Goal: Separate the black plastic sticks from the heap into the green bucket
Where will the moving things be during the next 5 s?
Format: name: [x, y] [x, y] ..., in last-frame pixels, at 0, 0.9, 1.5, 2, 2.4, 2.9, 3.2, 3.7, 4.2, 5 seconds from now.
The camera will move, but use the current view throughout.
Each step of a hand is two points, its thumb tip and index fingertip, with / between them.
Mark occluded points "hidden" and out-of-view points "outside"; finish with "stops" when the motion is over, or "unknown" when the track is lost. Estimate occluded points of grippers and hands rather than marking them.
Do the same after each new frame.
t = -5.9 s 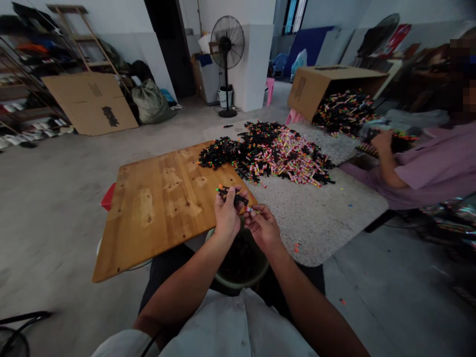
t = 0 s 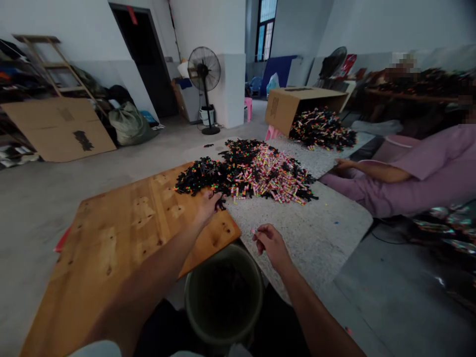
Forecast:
bunch of black plastic sticks: [219, 202] [199, 233] [202, 238] [215, 233] hidden hidden hidden hidden hidden hidden
pink patterned stick: [257, 239] [219, 267] [218, 270] [223, 271] [236, 301] hidden hidden hidden hidden hidden
bunch of black plastic sticks: hidden hidden hidden hidden hidden hidden [205, 195] [200, 219] [208, 254] [206, 263]
pink patterned stick: hidden hidden hidden hidden hidden hidden [236, 199] [221, 234] [226, 244] [230, 254]
left hand: [223, 193]/[220, 197] [201, 221]/[206, 221] [202, 223]/[206, 224] [207, 221]/[215, 223] [214, 203]/[215, 204] [226, 195]/[230, 194] [212, 193]/[211, 196] [200, 209]/[205, 213] [226, 271]/[225, 266] [223, 287]/[224, 278]
right hand: [255, 231]/[258, 232] [217, 266]/[216, 257] [216, 268]/[215, 263] [222, 268]/[221, 266] [237, 291]/[239, 294] [241, 207]/[237, 205] [234, 202]/[236, 200] [220, 234]/[221, 231] [230, 241]/[231, 238] [230, 250]/[230, 247]

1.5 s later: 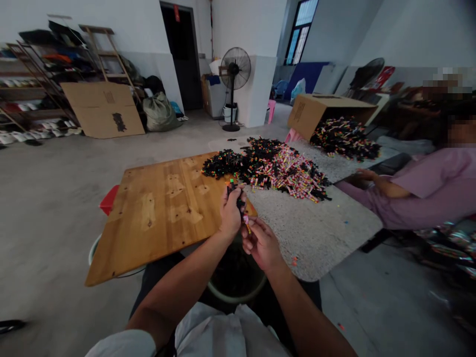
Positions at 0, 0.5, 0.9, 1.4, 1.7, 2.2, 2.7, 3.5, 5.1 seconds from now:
pink patterned stick: [248, 224] [249, 229] [249, 264] hidden hidden hidden hidden hidden hidden
bunch of black plastic sticks: hidden hidden hidden hidden [230, 178] [232, 190] [243, 210] [241, 215] hidden
pink patterned stick: hidden hidden hidden hidden [254, 188] [247, 205] [256, 207] [257, 215] hidden
left hand: [240, 187]/[241, 190] [237, 193]/[241, 197] [237, 186]/[237, 187] [245, 183]/[248, 183] [237, 177]/[235, 179] [235, 180]/[235, 187] [257, 221]/[255, 221] [254, 232]/[253, 229] [258, 184]/[252, 174]
right hand: [248, 220]/[245, 220] [249, 225]/[246, 227] [251, 256]/[251, 260] [258, 194]/[255, 192] [252, 189]/[254, 189] [248, 203]/[247, 203] [260, 204]/[259, 204] [259, 211]/[257, 211] [266, 235]/[263, 238]

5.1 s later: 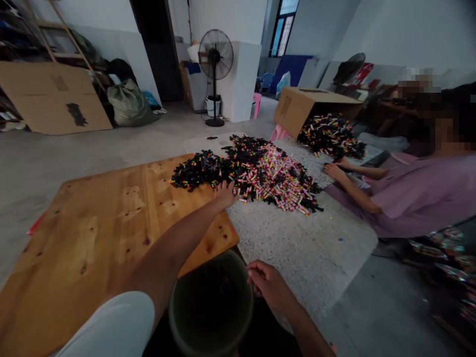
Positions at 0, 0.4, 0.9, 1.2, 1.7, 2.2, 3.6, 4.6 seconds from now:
bunch of black plastic sticks: hidden hidden hidden [249, 209] [217, 215] [215, 240] [226, 278] [225, 278]
pink patterned stick: hidden hidden [253, 224] [256, 223] [249, 230] [227, 246] [241, 264] [241, 276]
left hand: [241, 196]/[234, 183] [257, 218]/[255, 204] unknown
right hand: [249, 272]/[245, 273] [269, 232]/[266, 230] [260, 221]/[260, 217] [254, 223]/[257, 220] [243, 233]/[243, 233] [221, 257]/[222, 244] [240, 273]/[241, 261] [240, 284]/[243, 276]

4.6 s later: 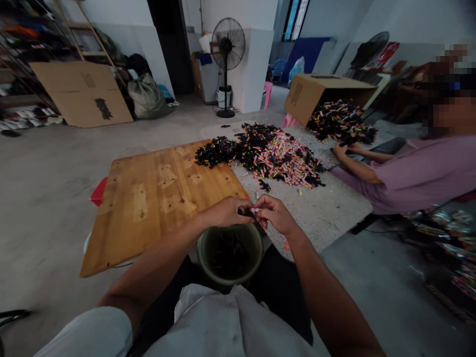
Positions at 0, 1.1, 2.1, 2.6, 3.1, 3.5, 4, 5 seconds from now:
bunch of black plastic sticks: hidden hidden [232, 177] [216, 194] [219, 195] [229, 195] [231, 198] [227, 200]
pink patterned stick: hidden [256, 198] [261, 205] [265, 217] [248, 220] [237, 222] [241, 220] [245, 212]
left hand: [254, 220]/[253, 217] [226, 166]/[226, 159] [225, 181]/[231, 171] [219, 180]/[217, 178] [227, 195]/[221, 197] [229, 184]/[230, 185] [229, 183]/[231, 186] [225, 190]/[231, 195]
right hand: [255, 212]/[257, 210] [266, 189]/[267, 188] [261, 205]/[261, 204] [263, 218]/[262, 216] [247, 220]/[247, 216] [235, 222]/[235, 217] [239, 218]/[236, 219] [246, 210]/[244, 211]

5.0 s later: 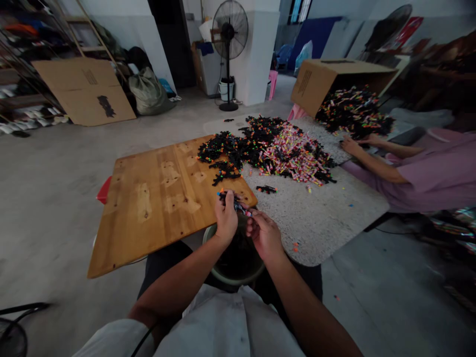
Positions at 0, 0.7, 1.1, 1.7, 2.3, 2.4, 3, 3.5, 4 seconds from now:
small bunch of black plastic sticks: [266, 189] [266, 189] [266, 189] [270, 190] [257, 188] [257, 189] [255, 187] stops
pink patterned stick: hidden hidden hidden [292, 201] [265, 207] [265, 207] [263, 207] [263, 203] [261, 205]
right hand: [252, 212]/[250, 212] [275, 185]/[272, 181] unknown

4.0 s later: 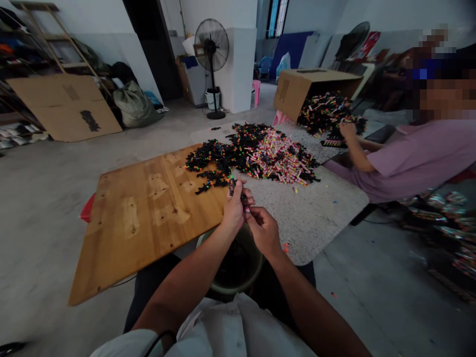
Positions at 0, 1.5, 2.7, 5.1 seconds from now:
bunch of black plastic sticks: hidden [222, 180] [221, 196] hidden
pink patterned stick: [295, 189] [290, 191] [234, 207] hidden
left hand: [241, 181]/[245, 183] [227, 186]/[226, 182] [217, 181]/[218, 188] [198, 193]/[200, 197]
right hand: [247, 213]/[246, 211] [291, 195]/[291, 194] [233, 208]/[231, 208] [237, 178]/[240, 180]

